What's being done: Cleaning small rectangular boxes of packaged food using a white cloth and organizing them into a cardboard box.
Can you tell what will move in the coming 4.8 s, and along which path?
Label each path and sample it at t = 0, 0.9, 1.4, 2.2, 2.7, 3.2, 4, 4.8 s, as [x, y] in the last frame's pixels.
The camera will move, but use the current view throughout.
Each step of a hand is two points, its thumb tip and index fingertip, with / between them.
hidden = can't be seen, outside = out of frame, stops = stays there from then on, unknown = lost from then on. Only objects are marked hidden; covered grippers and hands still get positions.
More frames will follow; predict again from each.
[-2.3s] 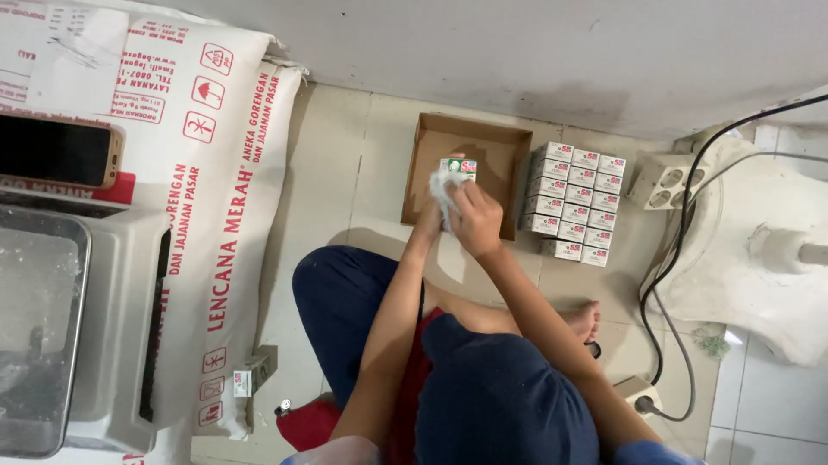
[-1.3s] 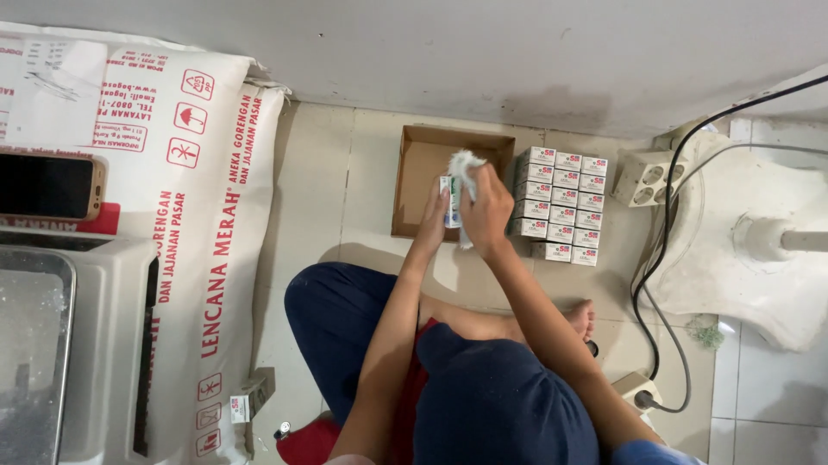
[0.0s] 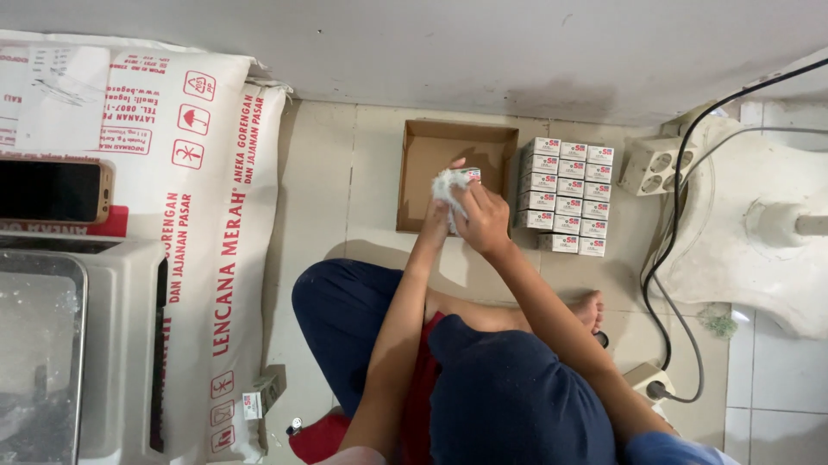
small green and white food carton: [466, 183] [450, 194] [468, 206] [478, 207] [479, 203] [477, 192] [484, 188] [489, 195]
white cloth: [449, 194] [468, 187] [457, 217] [491, 192] [488, 193] [472, 196] [472, 200] [505, 180]
left hand: [436, 204]/[460, 162] [466, 201]/[458, 165] [482, 218]/[478, 195] [490, 213]/[501, 183] [494, 209]/[489, 179] [484, 192]/[480, 170] [487, 192]/[478, 178] [494, 194]/[487, 187]
right hand: [458, 199]/[453, 193] [472, 182]/[472, 177] [464, 224]/[464, 219] [492, 204]/[497, 194] [490, 200]/[494, 194] [474, 203]/[476, 197] [478, 202]/[479, 200] [509, 186]/[513, 178]

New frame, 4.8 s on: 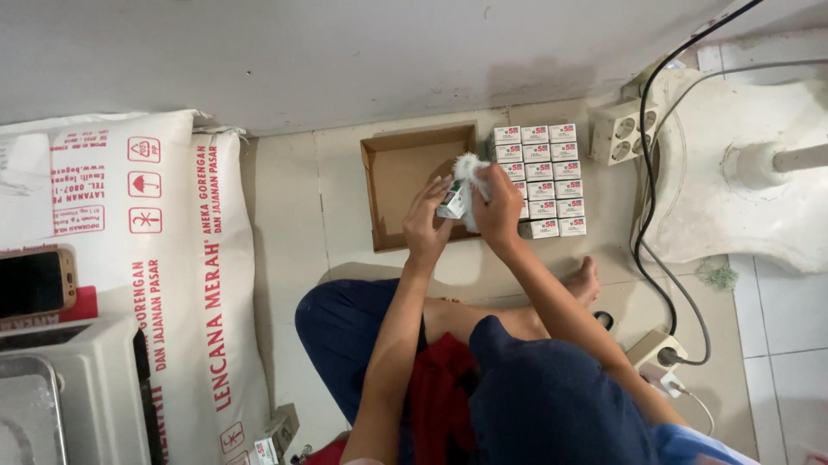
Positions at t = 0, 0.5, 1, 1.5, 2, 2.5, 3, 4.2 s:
white cloth: [471, 180] [452, 198] [458, 185] [455, 189] [449, 201] [458, 190] [483, 213] [457, 201]
right hand: [476, 185]/[478, 177] [451, 204]/[456, 200] [456, 185]/[468, 190] [452, 195]/[462, 195] [449, 203]/[454, 200] [464, 192]/[468, 192] [471, 196]/[469, 181] [460, 200]/[458, 195]

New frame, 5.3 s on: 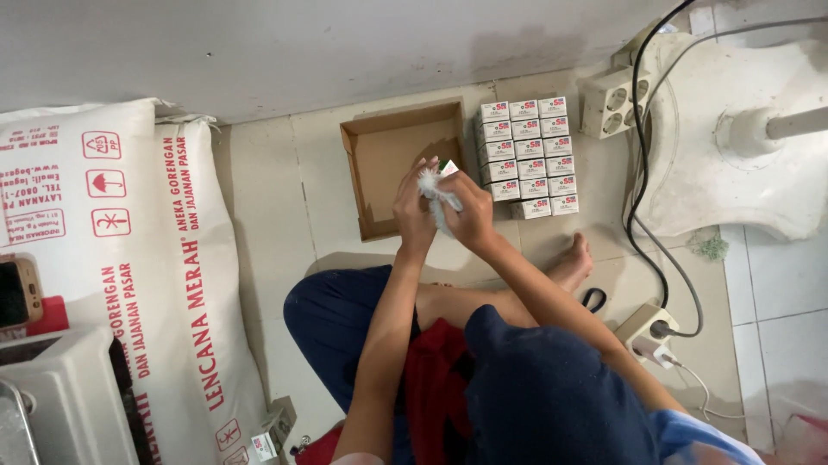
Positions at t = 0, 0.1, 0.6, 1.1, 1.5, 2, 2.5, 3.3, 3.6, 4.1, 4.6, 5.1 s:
small green and white food carton: [442, 177] [437, 189] [434, 187] [440, 178] [443, 180] [428, 193] [433, 181] [431, 183] [438, 201] [441, 200] [435, 186] [433, 183]
white cloth: [435, 196] [449, 177] [444, 182] [438, 189] [465, 163] [432, 174] [430, 197] [431, 196] [453, 170] [449, 170] [434, 202] [436, 197]
left hand: [444, 182]/[438, 168] [443, 183]/[440, 171] [446, 181]/[438, 171] [448, 181]/[438, 166] [448, 183]/[440, 168] [412, 176]/[427, 178] [415, 162]/[441, 174] [420, 172]/[434, 167] [431, 177]/[443, 184] [436, 175]/[445, 175] [429, 164]/[430, 166] [417, 167]/[422, 175]
right hand: [437, 193]/[435, 190] [456, 173]/[458, 169] [447, 182]/[448, 180] [444, 185]/[444, 184] [469, 161]/[470, 158] [431, 180]/[432, 175] [438, 201]/[436, 200] [439, 204]/[439, 198] [456, 170]/[460, 168] [448, 166]/[454, 171] [423, 196]/[441, 211] [422, 181]/[438, 197]

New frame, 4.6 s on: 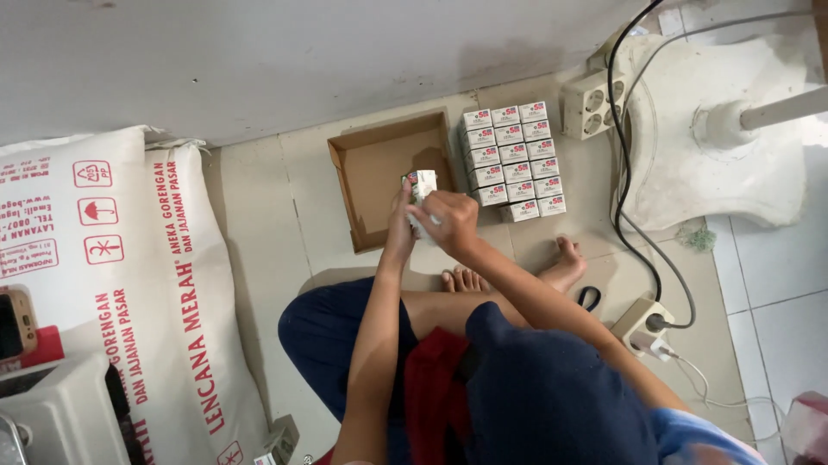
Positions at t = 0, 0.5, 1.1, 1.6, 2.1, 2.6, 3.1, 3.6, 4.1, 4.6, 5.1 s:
small green and white food carton: [422, 194] [419, 191] [430, 206] [411, 192] [410, 189] [403, 181] [401, 179] [408, 180] [400, 176] [405, 180] [407, 185]
white cloth: [420, 209] [423, 204] [432, 182] [417, 190] [433, 189] [424, 194] [443, 214] [426, 192] [422, 191] [419, 203] [426, 184]
left hand: [414, 172]/[416, 175] [403, 176]/[409, 184] [419, 185]/[433, 182] [410, 178]/[410, 172] [413, 181]/[416, 165] [406, 184]/[400, 161] [400, 178]/[387, 153] [413, 184]/[395, 154] [402, 182]/[387, 154] [406, 187]/[392, 159] [409, 186]/[401, 160]
right hand: [409, 204]/[428, 218] [407, 189]/[424, 204] [428, 168]/[443, 189] [413, 189]/[423, 189] [431, 172]/[424, 163] [436, 192]/[418, 182] [441, 211]/[430, 205] [433, 190]/[427, 183] [427, 203]/[432, 161] [427, 203]/[414, 191] [435, 189]/[420, 178]

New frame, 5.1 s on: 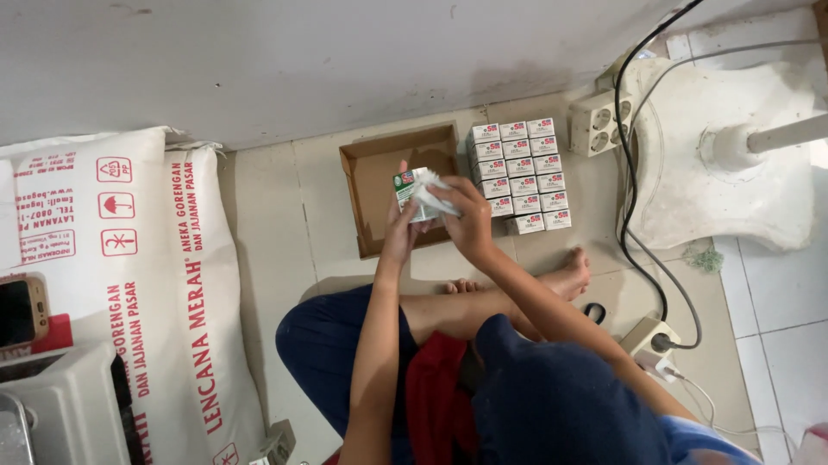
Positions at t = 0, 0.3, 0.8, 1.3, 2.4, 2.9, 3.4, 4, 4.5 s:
small green and white food carton: [414, 195] [402, 187] [420, 197] [410, 188] [420, 202] [415, 194] [407, 193] [400, 190] [390, 191]
white cloth: [432, 194] [422, 214] [439, 193] [446, 179] [438, 185] [429, 199] [428, 204] [421, 211] [420, 230]
left hand: [416, 196]/[409, 171] [399, 188]/[383, 164] [423, 197]/[400, 160] [410, 189]/[392, 156] [417, 191]/[415, 175] [418, 188]/[407, 163] [401, 186]/[395, 160] [393, 184]/[384, 156] [380, 176]/[369, 159]
right hand: [440, 199]/[427, 188] [432, 215]/[418, 210] [445, 193]/[433, 187] [449, 181]/[444, 169] [438, 187]/[432, 178] [428, 200]/[422, 194] [434, 204]/[423, 200] [428, 214]/[419, 210] [417, 234]/[416, 225]

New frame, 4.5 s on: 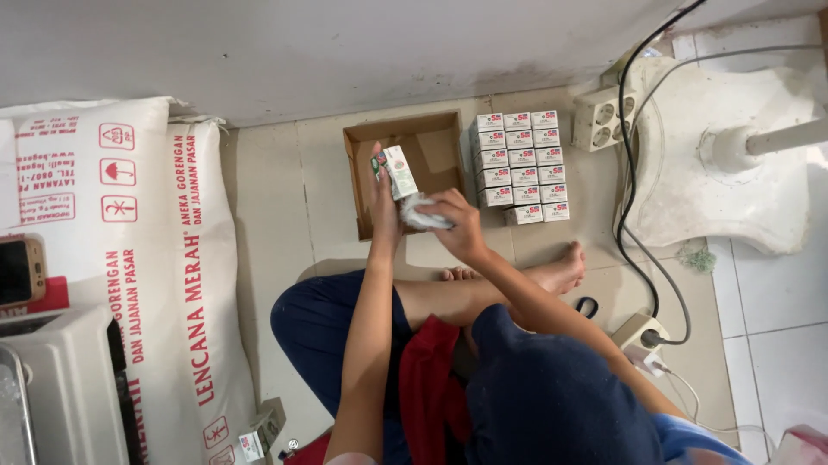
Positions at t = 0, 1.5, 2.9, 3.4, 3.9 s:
small green and white food carton: [395, 173] [411, 179] [399, 171] [410, 168] [410, 181]
white cloth: [422, 213] [436, 180] [422, 190] [414, 184] [416, 168]
left hand: [385, 156]/[375, 140] [406, 169]/[396, 142] [407, 167]/[388, 148] [394, 172]/[395, 143] [403, 172]/[405, 152]
right hand: [418, 218]/[418, 209] [435, 179]/[428, 175] [422, 192]/[413, 182] [415, 184]/[401, 185] [422, 173]/[408, 171]

